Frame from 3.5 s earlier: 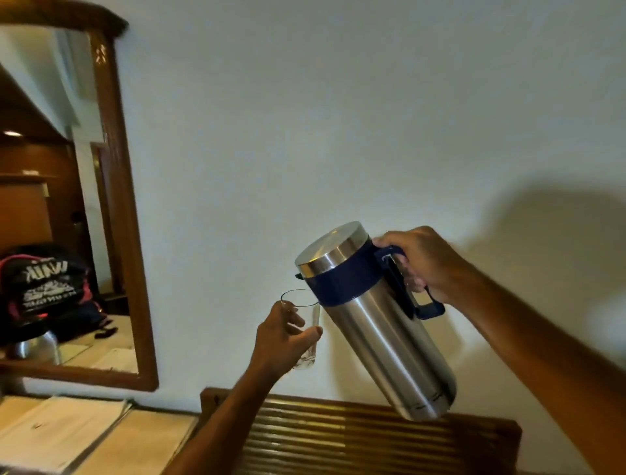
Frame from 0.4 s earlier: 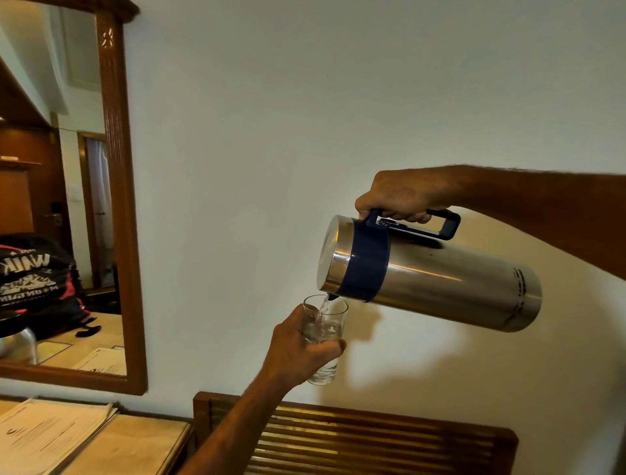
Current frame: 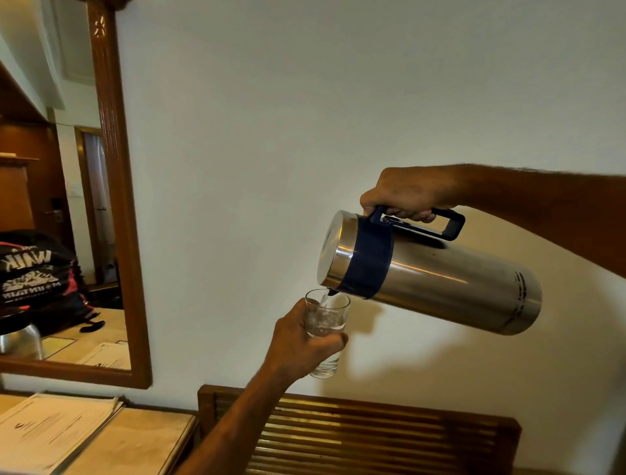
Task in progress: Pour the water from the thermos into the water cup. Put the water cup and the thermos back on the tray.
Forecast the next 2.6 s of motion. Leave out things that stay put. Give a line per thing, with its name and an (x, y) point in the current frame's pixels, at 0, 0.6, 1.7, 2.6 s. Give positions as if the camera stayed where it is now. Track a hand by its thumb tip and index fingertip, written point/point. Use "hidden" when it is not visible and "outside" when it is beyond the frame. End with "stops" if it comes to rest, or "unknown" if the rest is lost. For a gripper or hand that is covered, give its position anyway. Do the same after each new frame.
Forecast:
clear drinking glass: (326, 333) (328, 336) outside outside
steel thermos with blue handle: (425, 274) (414, 341) outside outside
left hand: (346, 337)/(329, 310) (348, 343)/(336, 316) outside outside
right hand: (364, 206)/(387, 216) (423, 264)/(452, 279) outside outside

